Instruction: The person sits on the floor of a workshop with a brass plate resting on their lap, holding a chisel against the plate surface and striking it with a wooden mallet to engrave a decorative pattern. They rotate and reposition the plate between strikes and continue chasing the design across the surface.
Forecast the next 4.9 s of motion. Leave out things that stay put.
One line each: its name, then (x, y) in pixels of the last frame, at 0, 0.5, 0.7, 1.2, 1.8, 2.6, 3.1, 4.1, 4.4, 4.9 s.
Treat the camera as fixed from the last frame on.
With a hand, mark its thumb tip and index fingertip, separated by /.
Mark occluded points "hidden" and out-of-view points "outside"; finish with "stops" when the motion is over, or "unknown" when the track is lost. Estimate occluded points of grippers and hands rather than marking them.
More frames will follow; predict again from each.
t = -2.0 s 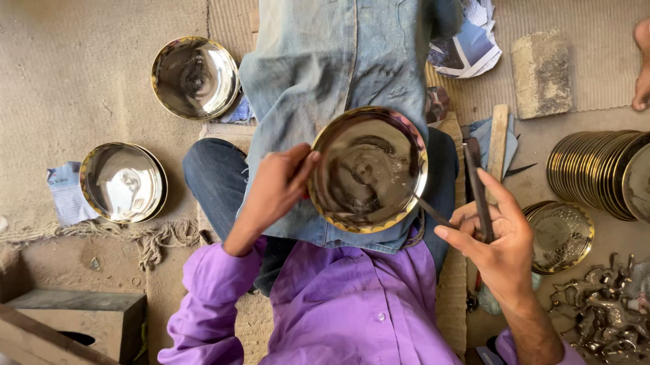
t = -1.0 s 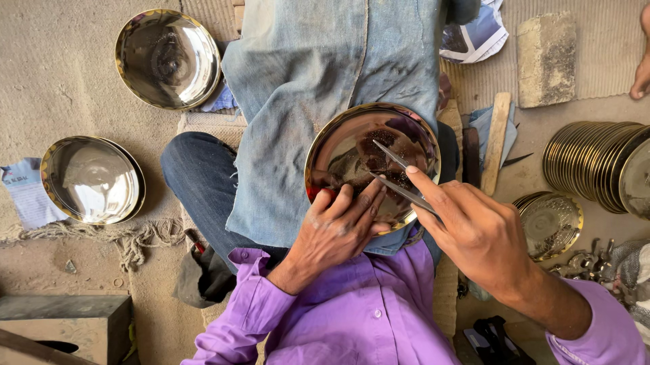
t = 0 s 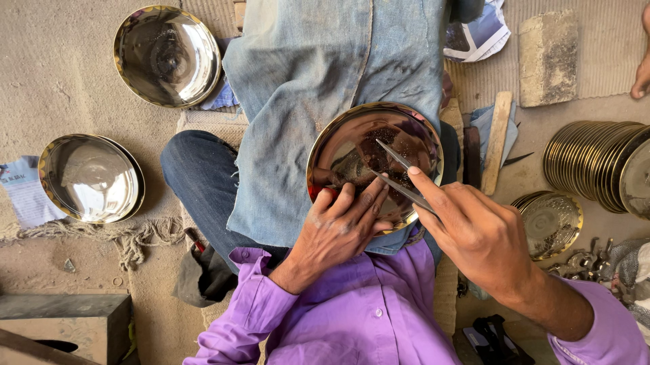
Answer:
plain shiny brass plate: (375, 167) (376, 167) (376, 168) (375, 168) (375, 167) (374, 169) (373, 170) (372, 173) (369, 176) (369, 180)
dark steel divider compass: (416, 187) (415, 186) (415, 187) (415, 188) (414, 187) (419, 173) (375, 143) (408, 141) (406, 157) (410, 164)
left hand: (388, 225)/(382, 185) (388, 224)/(382, 184) (388, 224)/(382, 185) (387, 224)/(382, 185) (387, 224)/(382, 184) (388, 224)/(384, 187) (327, 141)/(322, 129) (323, 148)/(315, 150) (314, 175)/(297, 186) (315, 210)/(305, 223)
right hand: (421, 208)/(414, 168) (418, 206)/(412, 168) (419, 209)/(410, 169) (420, 208)/(412, 169) (419, 209)/(410, 170) (415, 204)/(401, 148) (402, 150)/(359, 127) (411, 181)/(398, 121) (405, 190)/(399, 127) (402, 196)/(406, 133)

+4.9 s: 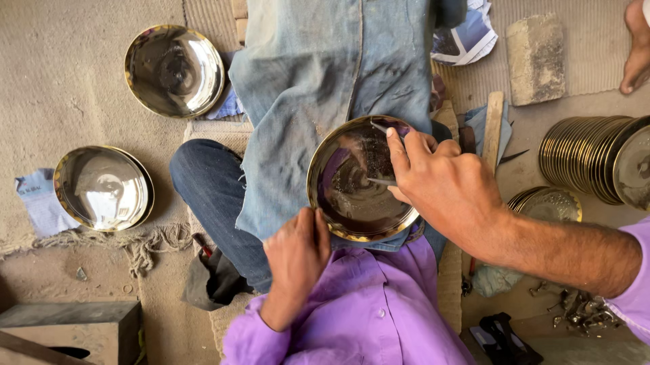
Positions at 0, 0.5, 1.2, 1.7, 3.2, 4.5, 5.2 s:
plain shiny brass plate: (368, 177) (368, 179) (366, 182) (370, 183) (96, 198) (97, 186) (97, 186)
plain shiny brass plate: (174, 71) (174, 71) (174, 71) (174, 71) (174, 71) (171, 76) (322, 167)
dark steel divider compass: (404, 159) (406, 162) (404, 165) (405, 166) (414, 191) (391, 203) (468, 206)
small red-handled tool: hidden hidden hidden hidden (158, 246) (169, 131) hidden
left hand: (317, 208)/(308, 220) (316, 175)/(306, 182) (316, 208)/(306, 223) (333, 155)/(319, 154) (134, 238)/(128, 225) (152, 86)/(159, 95) (254, 161)/(239, 181)
right hand: (398, 190)/(399, 129) (397, 193)/(405, 130) (396, 195)/(402, 136) (397, 197)/(403, 138) (387, 204)/(423, 152) (363, 215)/(407, 174) (453, 223)/(488, 168)

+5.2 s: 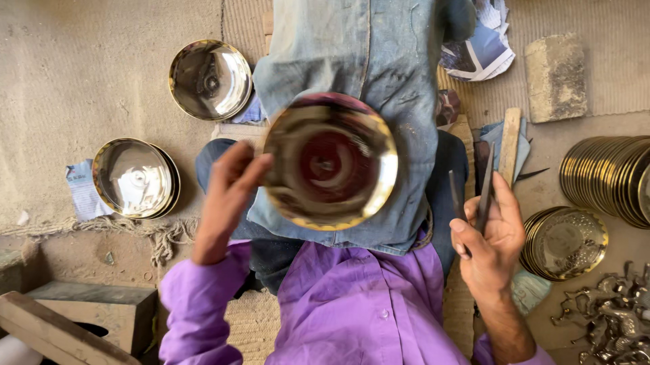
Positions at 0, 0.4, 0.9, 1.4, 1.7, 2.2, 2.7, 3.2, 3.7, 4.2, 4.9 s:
plain shiny brass plate: (329, 162) (378, 159) (375, 160) (375, 160) (375, 159) (375, 160) (372, 158) (373, 159) (369, 161) stops
dark steel divider compass: (471, 210) (453, 198) (414, 175) (411, 173) (411, 173) (410, 175) (407, 151) (380, 134) (407, 148) (401, 148) (406, 154)
left hand: (269, 156)/(254, 173) (333, 171)/(326, 160) (387, 214)/(382, 178) (386, 208)/(383, 175) (386, 208)/(383, 175) (385, 208)/(382, 176) (380, 203)/(379, 178) (328, 143)/(329, 132) (322, 169)/(311, 173) (322, 181)/(317, 177) (323, 194)/(312, 208)
right hand: (455, 225)/(492, 174) (443, 216)/(471, 167) (419, 199)/(408, 155) (415, 195)/(404, 151) (414, 196)/(404, 152) (415, 198)/(403, 156) (413, 179)/(387, 125) (398, 140)/(362, 118) (404, 180)/(400, 116) (403, 177)/(392, 118) (400, 186)/(404, 123)

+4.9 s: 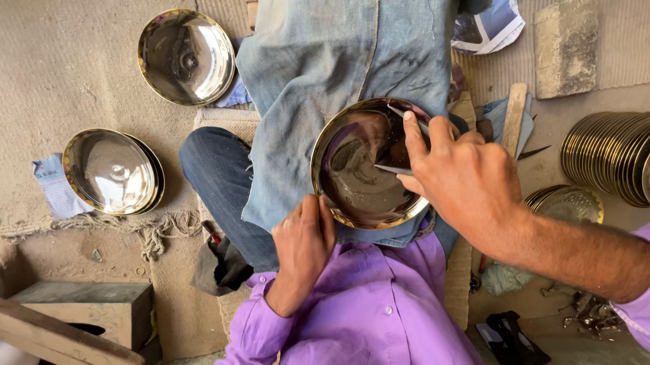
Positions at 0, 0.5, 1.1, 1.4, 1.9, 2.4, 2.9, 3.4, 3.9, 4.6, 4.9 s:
plain shiny brass plate: (374, 163) (376, 166) (380, 169) (376, 167) (376, 169) (252, 162) (109, 183) (104, 175) stops
plain shiny brass plate: (186, 57) (186, 57) (186, 57) (186, 57) (186, 57) (186, 57) (186, 57) (186, 57) (183, 57) (340, 162) (377, 162)
dark steel divider compass: (416, 149) (418, 152) (420, 155) (423, 155) (420, 160) (458, 197) (402, 196) (398, 199) (395, 201) (463, 207) (463, 202)
small red-handled tool: hidden hidden hidden hidden hidden (240, 239) (162, 207) (164, 198) (184, 107) hidden hidden
left hand: (323, 191)/(312, 206) (323, 170)/(314, 183) (327, 162)/(320, 163) (327, 165)/(308, 168) (324, 201)/(316, 212) (223, 215)/(216, 212) (144, 196)/(130, 189) (144, 155)/(155, 166) (167, 75)/(154, 68) (275, 159)/(279, 143) (320, 143)/(316, 119)
right hand: (408, 184)/(414, 115) (409, 187)/(415, 119) (409, 190)/(422, 123) (406, 187)/(427, 123) (402, 188)/(428, 125) (423, 204)/(470, 144) (376, 204)/(420, 164) (370, 206)/(416, 164) (370, 207)/(415, 168) (437, 227)/(484, 166) (448, 220)/(484, 169)

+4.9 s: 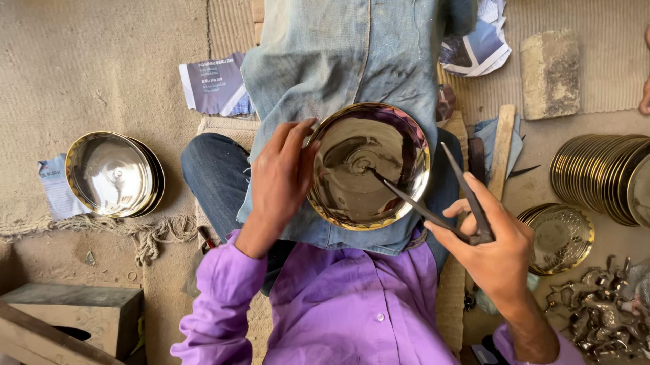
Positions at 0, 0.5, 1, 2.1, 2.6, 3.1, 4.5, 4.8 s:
plain shiny brass plate: (368, 165) (367, 164) (366, 164) (361, 163) (364, 164) (359, 166) (364, 182) (366, 183)
dark steel divider compass: (450, 206) (409, 182) (404, 179) (383, 135) (365, 129) (371, 133) (388, 157) (394, 164)
left hand: (314, 145)/(311, 123) (380, 219)/(374, 181) (378, 213)/(374, 178) (319, 173)/(323, 147) (314, 154)/(313, 142) (315, 144)/(303, 146) (332, 149)/(317, 149) (317, 180)/(308, 191)
right hand: (436, 224)/(469, 174) (415, 204)/(404, 163) (408, 201)/(394, 159) (407, 153)/(368, 123) (394, 137)/(354, 116) (396, 147)/(366, 122) (415, 168)/(385, 133) (396, 198)/(393, 137)

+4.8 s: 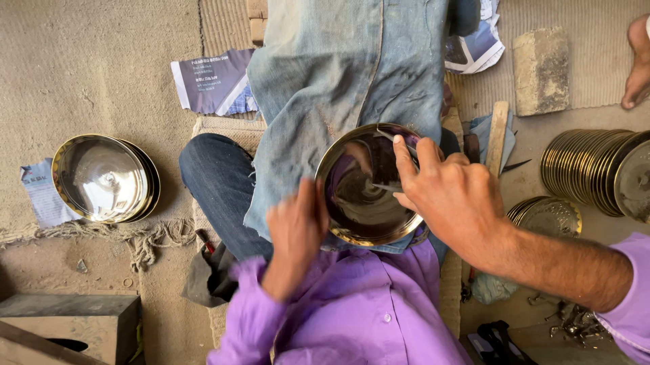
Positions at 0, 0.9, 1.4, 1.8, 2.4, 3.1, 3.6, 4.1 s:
plain shiny brass plate: (374, 185) (373, 183) (372, 185) (372, 185) (374, 187) (84, 210) (97, 181) (97, 181)
engraved patterned brass plate: (638, 180) (638, 180) (638, 180) (638, 180) (638, 180) (623, 205) (429, 189) (383, 172)
dark steel divider compass: (403, 165) (411, 168) (414, 172) (414, 182) (522, 221) (605, 251) (495, 210) (486, 204)
small red-handled tool: hidden hidden hidden hidden hidden (139, 243) (161, 233) hidden
left hand: (323, 182)/(314, 193) (326, 205)/(313, 213) (319, 201)/(315, 205) (317, 200)/(311, 190) (317, 196)/(315, 187) (100, 228)/(91, 229) (138, 206)/(147, 211) (327, 200)/(310, 177)
right hand: (404, 199)/(402, 138) (403, 201)/(412, 141) (402, 202)/(419, 142) (403, 210)/(414, 149) (629, 218)/(643, 230) (606, 230)/(622, 231) (459, 205)/(473, 197) (460, 239)/(486, 180)

